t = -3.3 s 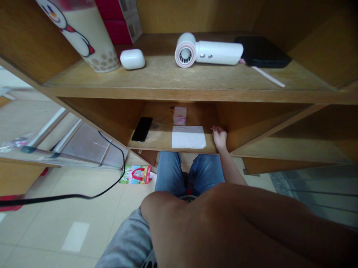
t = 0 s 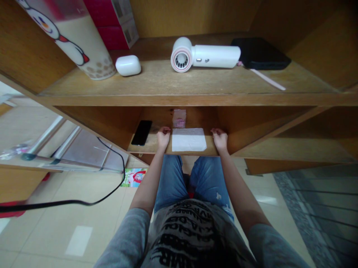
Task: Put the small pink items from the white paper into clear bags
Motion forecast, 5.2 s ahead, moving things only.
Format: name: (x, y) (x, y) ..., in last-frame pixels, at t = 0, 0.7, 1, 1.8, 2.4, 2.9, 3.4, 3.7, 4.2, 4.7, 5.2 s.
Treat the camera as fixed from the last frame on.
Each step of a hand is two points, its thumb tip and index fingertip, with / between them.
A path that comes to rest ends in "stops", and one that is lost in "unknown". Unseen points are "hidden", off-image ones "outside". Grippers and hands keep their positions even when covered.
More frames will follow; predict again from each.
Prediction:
right hand: (213, 129)/(211, 132) (204, 135)/(205, 133) stops

